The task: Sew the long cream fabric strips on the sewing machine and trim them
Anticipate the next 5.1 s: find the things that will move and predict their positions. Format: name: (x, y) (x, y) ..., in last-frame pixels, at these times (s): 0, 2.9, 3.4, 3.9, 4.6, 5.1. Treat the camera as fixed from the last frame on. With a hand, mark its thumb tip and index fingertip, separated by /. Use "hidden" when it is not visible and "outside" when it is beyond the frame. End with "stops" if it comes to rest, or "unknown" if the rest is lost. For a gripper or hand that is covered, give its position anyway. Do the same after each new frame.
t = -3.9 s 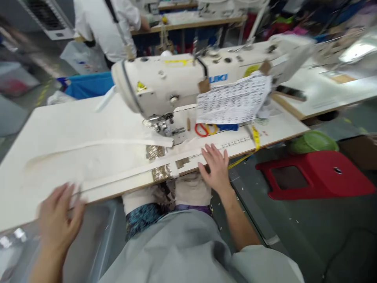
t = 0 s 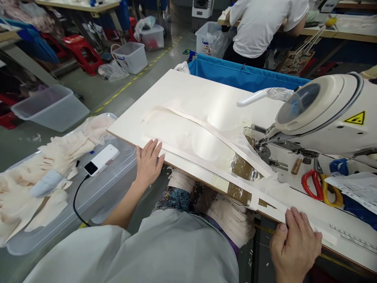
long cream fabric strip: (218, 175) (220, 172) (231, 177) (234, 178) (221, 172) (226, 172)
right hand: (281, 224)/(288, 208) (295, 227)/(303, 211) (311, 230)/(314, 216) (294, 228)/(305, 214) (319, 216)/(305, 208) (314, 216)/(306, 211)

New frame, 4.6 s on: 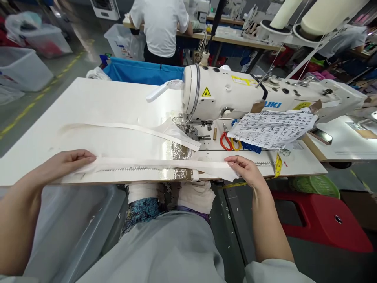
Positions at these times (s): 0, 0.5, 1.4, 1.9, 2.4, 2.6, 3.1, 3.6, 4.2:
long cream fabric strip: (162, 164) (166, 163) (157, 165) (151, 154) (143, 154) (143, 165) (143, 190) (147, 192) (151, 191)
left hand: (97, 156)/(95, 163) (99, 159)/(94, 163) (115, 162)/(113, 163) (113, 167)/(119, 167) (119, 172)/(122, 170) (124, 172)/(125, 172) (144, 176)/(144, 178) (150, 178)/(147, 180) (152, 181)/(154, 180)
right hand: (228, 162)/(225, 161) (227, 163)/(226, 163) (192, 165)/(193, 163) (188, 168)/(185, 158) (174, 180)/(172, 179) (161, 191)/(164, 195) (145, 176)/(157, 179) (148, 175)/(161, 176) (153, 172)/(164, 176)

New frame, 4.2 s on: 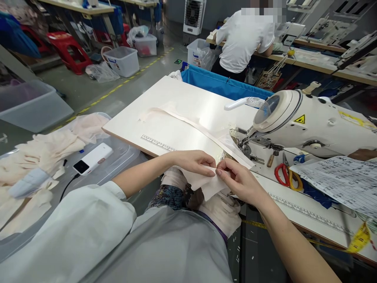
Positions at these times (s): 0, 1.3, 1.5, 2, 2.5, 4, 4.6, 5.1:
long cream fabric strip: (209, 183) (208, 187) (213, 185) (213, 182) (211, 182) (197, 189) (198, 186) (199, 189)
left hand: (216, 176)/(211, 175) (217, 178)/(210, 179) (213, 175)/(206, 176) (197, 174)/(192, 173) (198, 171)/(192, 175) (200, 153)/(196, 156) (202, 153)/(194, 158) (195, 158)/(187, 164)
right hand: (218, 169)/(222, 176) (214, 175)/(218, 182) (220, 174)/(228, 185) (226, 177)/(235, 187) (227, 178)/(237, 189) (206, 199)/(209, 209) (208, 197)/(208, 204) (211, 200)/(208, 204)

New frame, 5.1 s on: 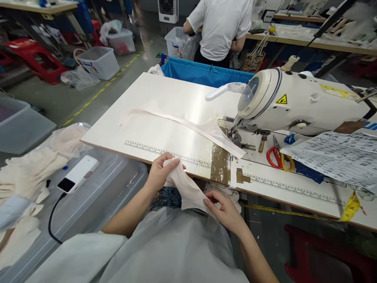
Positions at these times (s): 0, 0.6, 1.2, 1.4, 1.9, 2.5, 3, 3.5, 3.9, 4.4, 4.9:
long cream fabric strip: (190, 189) (185, 181) (193, 189) (198, 188) (195, 190) (195, 193) (196, 194) (196, 195) (197, 195) (195, 187) (189, 198)
red and yellow scissors: (279, 156) (279, 155) (268, 188) (237, 193) (230, 193) (228, 192) (228, 195) (224, 191) (233, 196) (275, 156) (275, 156)
left hand: (179, 159)/(173, 165) (194, 173)/(187, 176) (208, 181)/(204, 183) (210, 184)/(207, 186) (208, 185)/(205, 186) (209, 189)/(204, 188) (212, 190)/(206, 192) (213, 191)/(205, 191) (212, 190)/(205, 191) (199, 185)/(194, 188) (191, 209)/(186, 208)
right hand: (204, 198)/(203, 202) (265, 168)/(262, 165) (260, 188)/(266, 188) (235, 201)/(250, 205) (233, 197)/(246, 201) (230, 193)/(240, 199) (234, 195)/(242, 204) (227, 192)/(233, 195) (228, 196)/(241, 205) (261, 176)/(258, 178) (191, 197)/(191, 201)

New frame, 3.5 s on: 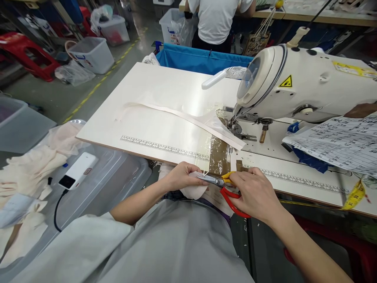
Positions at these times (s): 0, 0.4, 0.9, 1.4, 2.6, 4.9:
long cream fabric strip: (194, 189) (195, 188) (193, 181) (188, 191) (221, 141) (187, 155)
red and yellow scissors: (223, 183) (233, 188) (277, 147) stops
left hand: (211, 184)/(204, 184) (210, 183)/(203, 184) (196, 179)/(192, 182) (189, 203)/(184, 201) (121, 115)/(125, 116) unknown
right hand: (226, 185)/(232, 187) (228, 188)/(241, 197) (262, 168)/(259, 169) (191, 190)/(191, 193) (306, 174)/(296, 163) (253, 183)/(260, 169)

